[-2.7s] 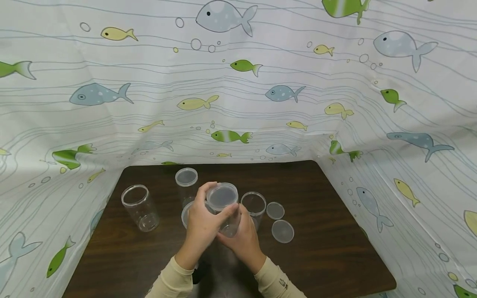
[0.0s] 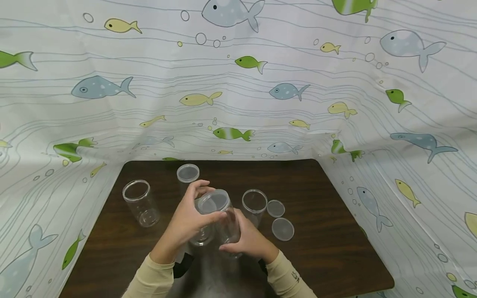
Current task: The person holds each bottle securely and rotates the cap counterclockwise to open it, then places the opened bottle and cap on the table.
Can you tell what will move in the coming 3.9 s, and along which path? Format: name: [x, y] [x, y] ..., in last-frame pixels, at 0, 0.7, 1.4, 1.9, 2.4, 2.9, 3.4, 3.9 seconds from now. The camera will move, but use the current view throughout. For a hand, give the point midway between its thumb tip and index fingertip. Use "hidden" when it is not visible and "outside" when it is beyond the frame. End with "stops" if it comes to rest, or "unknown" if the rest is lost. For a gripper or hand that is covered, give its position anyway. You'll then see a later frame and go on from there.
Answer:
clear plastic jar: [224, 225] [223, 219] [245, 190] [249, 178] [251, 171] [263, 158] [257, 166] [249, 179]
small translucent lid: [213, 202] [188, 193] [156, 221] [163, 237] [163, 242] stops
left hand: [213, 199] [187, 187] [146, 214] [153, 232] [149, 233] [150, 235] [155, 237] [169, 232]
right hand: [217, 231] [217, 227] [237, 194] [242, 182] [243, 175] [258, 160] [254, 167] [244, 181]

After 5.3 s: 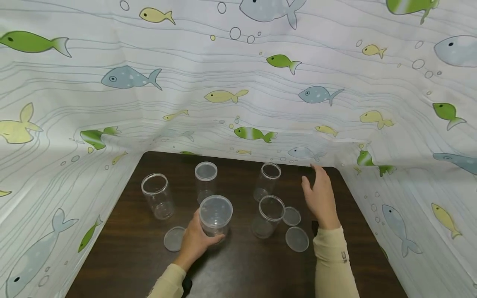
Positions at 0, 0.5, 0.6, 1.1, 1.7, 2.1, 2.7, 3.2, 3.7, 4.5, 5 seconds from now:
wide clear plastic jar: [215, 225] [216, 232] [216, 233] [214, 240] [212, 242] [214, 239] [216, 240] [213, 233] [214, 246] [209, 232] [212, 242]
large translucent lid: [215, 211] [219, 215] [221, 217] [221, 224] [224, 219] [230, 213] [228, 213] [216, 213] [216, 223] [212, 211] [216, 219]
left hand: [208, 223] [208, 230] [209, 231] [211, 235] [209, 233] [211, 235] [209, 235] [205, 229] [208, 239] [201, 224] [205, 235]
right hand: [299, 173] [214, 224] [214, 223] [212, 226] [219, 221] [223, 214] [226, 214] [211, 215] [215, 226] [214, 216] [211, 218]

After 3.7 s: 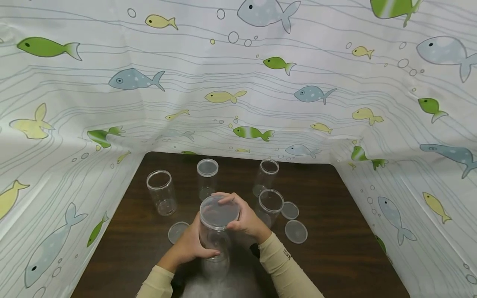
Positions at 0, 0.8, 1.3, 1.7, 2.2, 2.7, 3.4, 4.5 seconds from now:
wide clear plastic jar: [216, 237] [211, 225] [214, 234] [215, 234] [210, 222] [212, 225] [212, 228] [212, 232]
large translucent lid: [219, 211] [215, 201] [218, 208] [218, 207] [211, 197] [214, 202] [213, 203] [214, 209]
left hand: [211, 230] [204, 216] [208, 226] [208, 225] [201, 214] [205, 218] [205, 219] [205, 225]
right hand: [218, 216] [216, 207] [214, 209] [222, 202] [218, 205] [212, 204] [222, 199] [211, 207]

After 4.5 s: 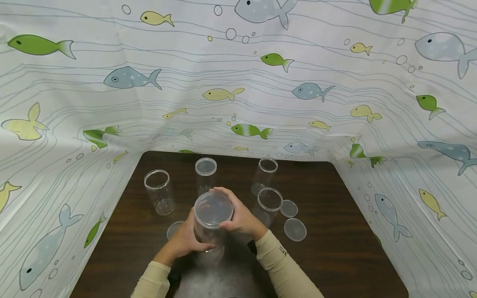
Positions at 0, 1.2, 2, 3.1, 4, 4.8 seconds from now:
right hand: [211, 207] [211, 211] [220, 206] [220, 207] [219, 211] [225, 213]

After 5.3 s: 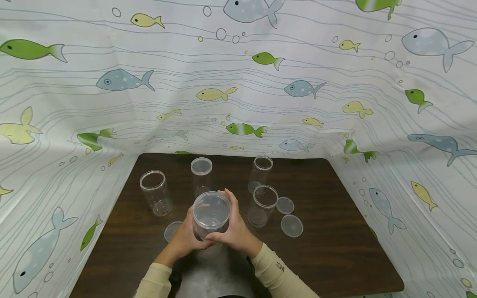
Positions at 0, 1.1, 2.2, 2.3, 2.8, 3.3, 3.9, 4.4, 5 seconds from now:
large translucent lid: [212, 209] [206, 205] [204, 202] [203, 202] [210, 208] [204, 203] [208, 207] [208, 208] [229, 185]
right hand: [212, 213] [214, 216] [213, 214] [212, 215] [209, 211] [213, 213] [205, 216] [203, 216] [229, 192]

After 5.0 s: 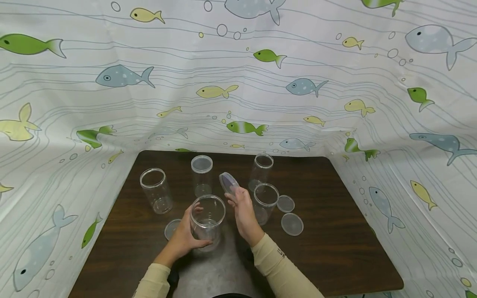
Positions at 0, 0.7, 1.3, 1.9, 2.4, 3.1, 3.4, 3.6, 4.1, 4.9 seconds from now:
large translucent lid: [230, 184] [234, 206] [232, 201] [230, 200] [231, 199] [227, 200] stops
clear plastic jar: [202, 178] [202, 178] [202, 178] [202, 178] [202, 177] [198, 169] [202, 169] [209, 171] [208, 175] [201, 178]
small translucent lid: [202, 163] [202, 163] [202, 163] [202, 163] [201, 163] [195, 149] [203, 144] [219, 156] [222, 163] [216, 164]
left hand: [201, 224] [200, 228] [193, 221] [186, 185] [196, 177] [195, 171] [199, 167] [203, 175] [199, 181] [195, 187]
right hand: [229, 190] [235, 205] [230, 208] [227, 208] [228, 207] [232, 194] [234, 179] [231, 165] [217, 162] [211, 163]

